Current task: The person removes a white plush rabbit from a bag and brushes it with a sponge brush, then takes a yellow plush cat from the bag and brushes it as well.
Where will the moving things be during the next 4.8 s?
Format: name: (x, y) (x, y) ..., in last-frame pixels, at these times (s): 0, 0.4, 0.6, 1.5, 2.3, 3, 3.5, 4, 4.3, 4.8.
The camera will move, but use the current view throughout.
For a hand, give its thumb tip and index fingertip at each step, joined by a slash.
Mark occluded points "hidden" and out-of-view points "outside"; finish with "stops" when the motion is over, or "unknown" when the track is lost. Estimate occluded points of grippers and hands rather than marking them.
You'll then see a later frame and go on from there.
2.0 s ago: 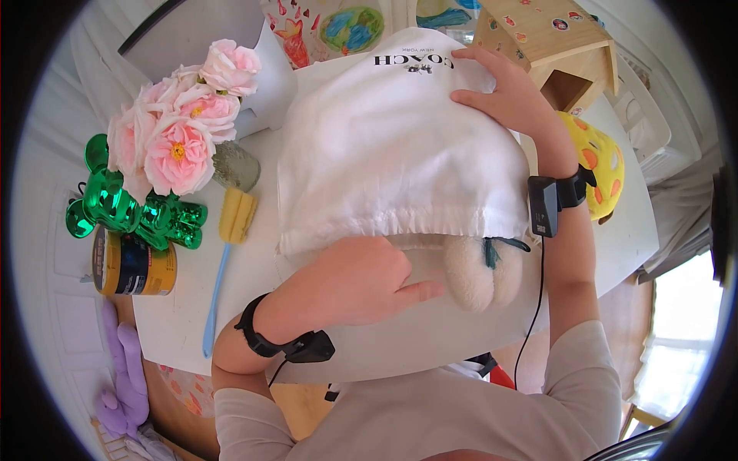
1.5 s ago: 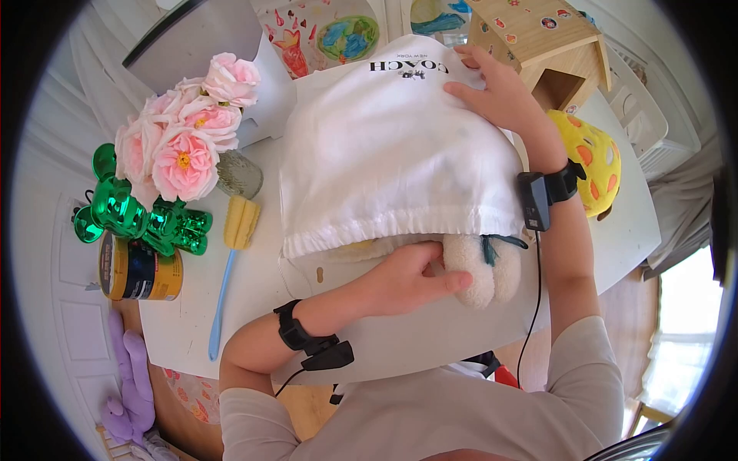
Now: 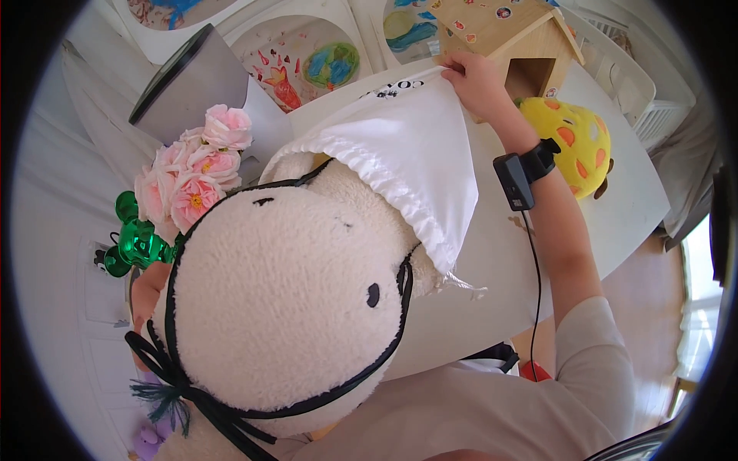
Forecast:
white plush rabbit: (288, 294) (269, 305) (248, 302) (225, 156) (456, 212) (457, 215) (458, 211) (459, 209) stops
white cloth drawstring bag: (404, 150) (395, 151) (395, 144) (329, 193) stops
left hand: (170, 349)/(175, 321) (131, 350)/(137, 326) (134, 355)/(139, 333) (208, 314)/(205, 297) (385, 299)/(388, 283) (368, 241)/(363, 172) (367, 239)/(359, 173) (232, 381)/(228, 367) (233, 456)/outside outside
right hand: (446, 71)/(447, 63) (449, 65)/(449, 58) (450, 65)/(448, 57) (447, 80)/(416, 133) (482, 160)/(465, 168) (482, 162)/(467, 173) (482, 163)/(468, 173) (484, 161)/(469, 169) (488, 160)/(473, 166) (485, 163)/(475, 168)

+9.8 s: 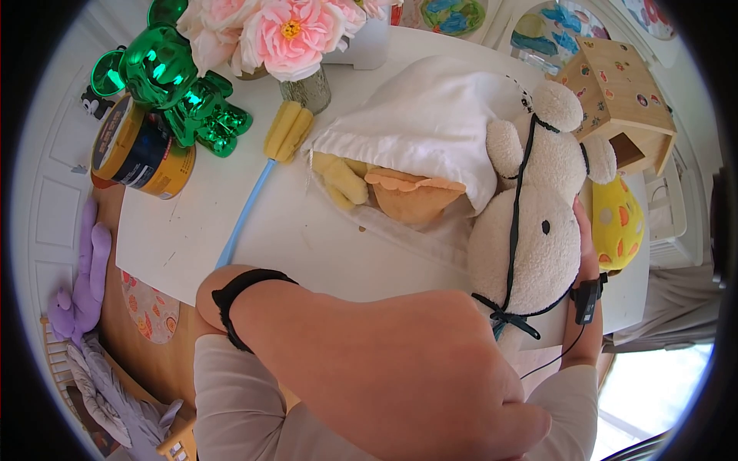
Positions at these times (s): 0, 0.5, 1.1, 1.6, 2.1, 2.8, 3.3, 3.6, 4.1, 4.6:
left hand: (474, 445)/(478, 425) (490, 414)/(488, 402) (473, 443)/(481, 440) (468, 433)/(477, 434) (472, 434)/(481, 427) (474, 437)/(477, 430) (488, 427)/(478, 415) (475, 434)/(473, 417) (472, 440)/(482, 436) (465, 446)/(475, 440)

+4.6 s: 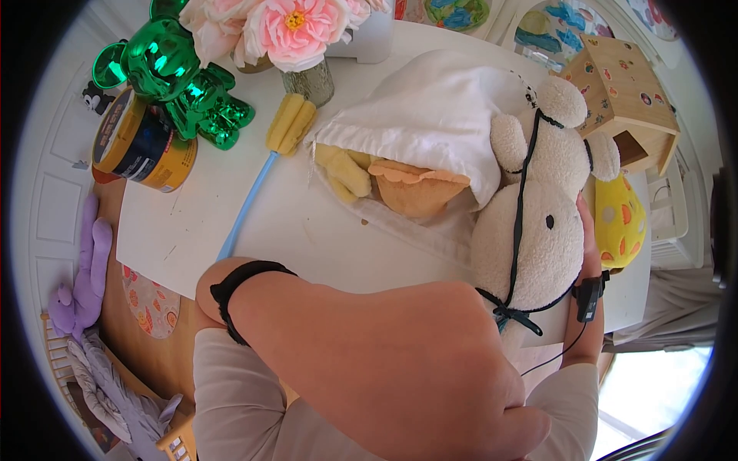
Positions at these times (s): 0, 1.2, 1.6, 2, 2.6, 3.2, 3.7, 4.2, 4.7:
left hand: (468, 443)/(480, 437) (474, 416)/(470, 397) (474, 434)/(485, 429) (477, 437)/(487, 428) (475, 424)/(483, 412) (494, 425)/(504, 421) (486, 422)/(493, 405) (469, 453)/(477, 432) outside/(472, 444)

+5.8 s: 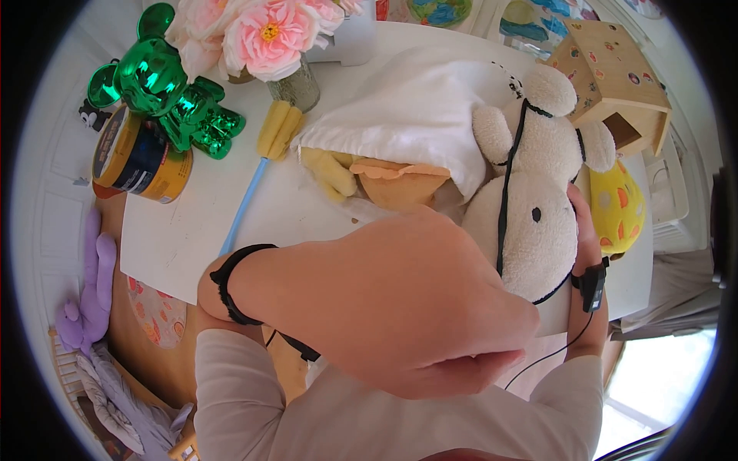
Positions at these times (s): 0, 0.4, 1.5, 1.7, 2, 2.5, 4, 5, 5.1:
white plush rabbit: (528, 194) (539, 206) (516, 187) (530, 212) (528, 215) (528, 223) (513, 229) (514, 220) (517, 220)
yellow sponge brush with blue handle: (259, 168) (259, 168) (259, 168) (259, 168) (259, 168) (259, 168) (443, 149) (375, 123) (368, 111)
left hand: (494, 346)/(468, 339) (481, 222)/(521, 207) (483, 97)/(465, 76) (510, 151)/(484, 113) (506, 185)/(504, 129) (460, 180)/(507, 151) (355, 199)/(373, 175) (333, 185)/(344, 162) (333, 184)/(337, 164)
right hand: (569, 182)/(546, 178) (585, 181)/(558, 170) (618, 211)/(559, 169) (602, 241)/(538, 180) (581, 232)/(530, 184) (586, 199)/(536, 176) (583, 197)/(533, 174) (577, 197)/(528, 182) (580, 198)/(529, 181)

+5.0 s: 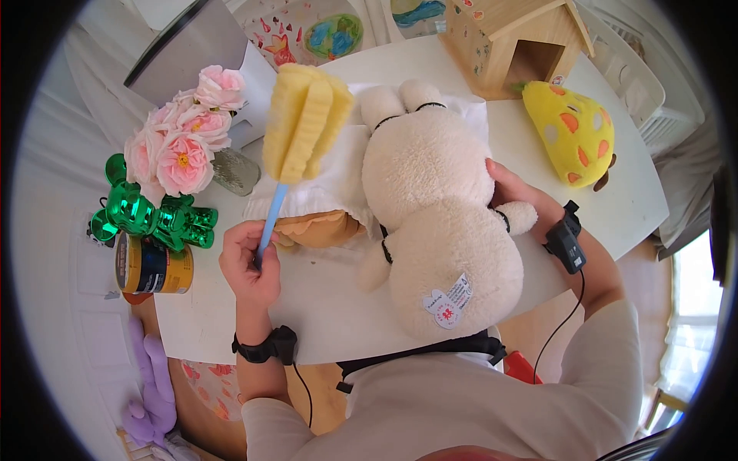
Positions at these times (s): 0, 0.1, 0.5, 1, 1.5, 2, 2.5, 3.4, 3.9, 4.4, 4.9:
yellow sponge brush with blue handle: (284, 184) (275, 178) (349, 194) (357, 194) (305, 163) (282, 141) (283, 144) (270, 154) stops
left hand: (267, 244)/(262, 227) (266, 244)/(258, 230) (292, 248)/(295, 230) (293, 247)/(293, 228) (270, 239)/(265, 228) (263, 241)/(263, 235) (275, 234)/(267, 218) (280, 233)/(275, 213) (287, 232)/(286, 222) (277, 228)/(282, 226) (287, 236)/(283, 231)

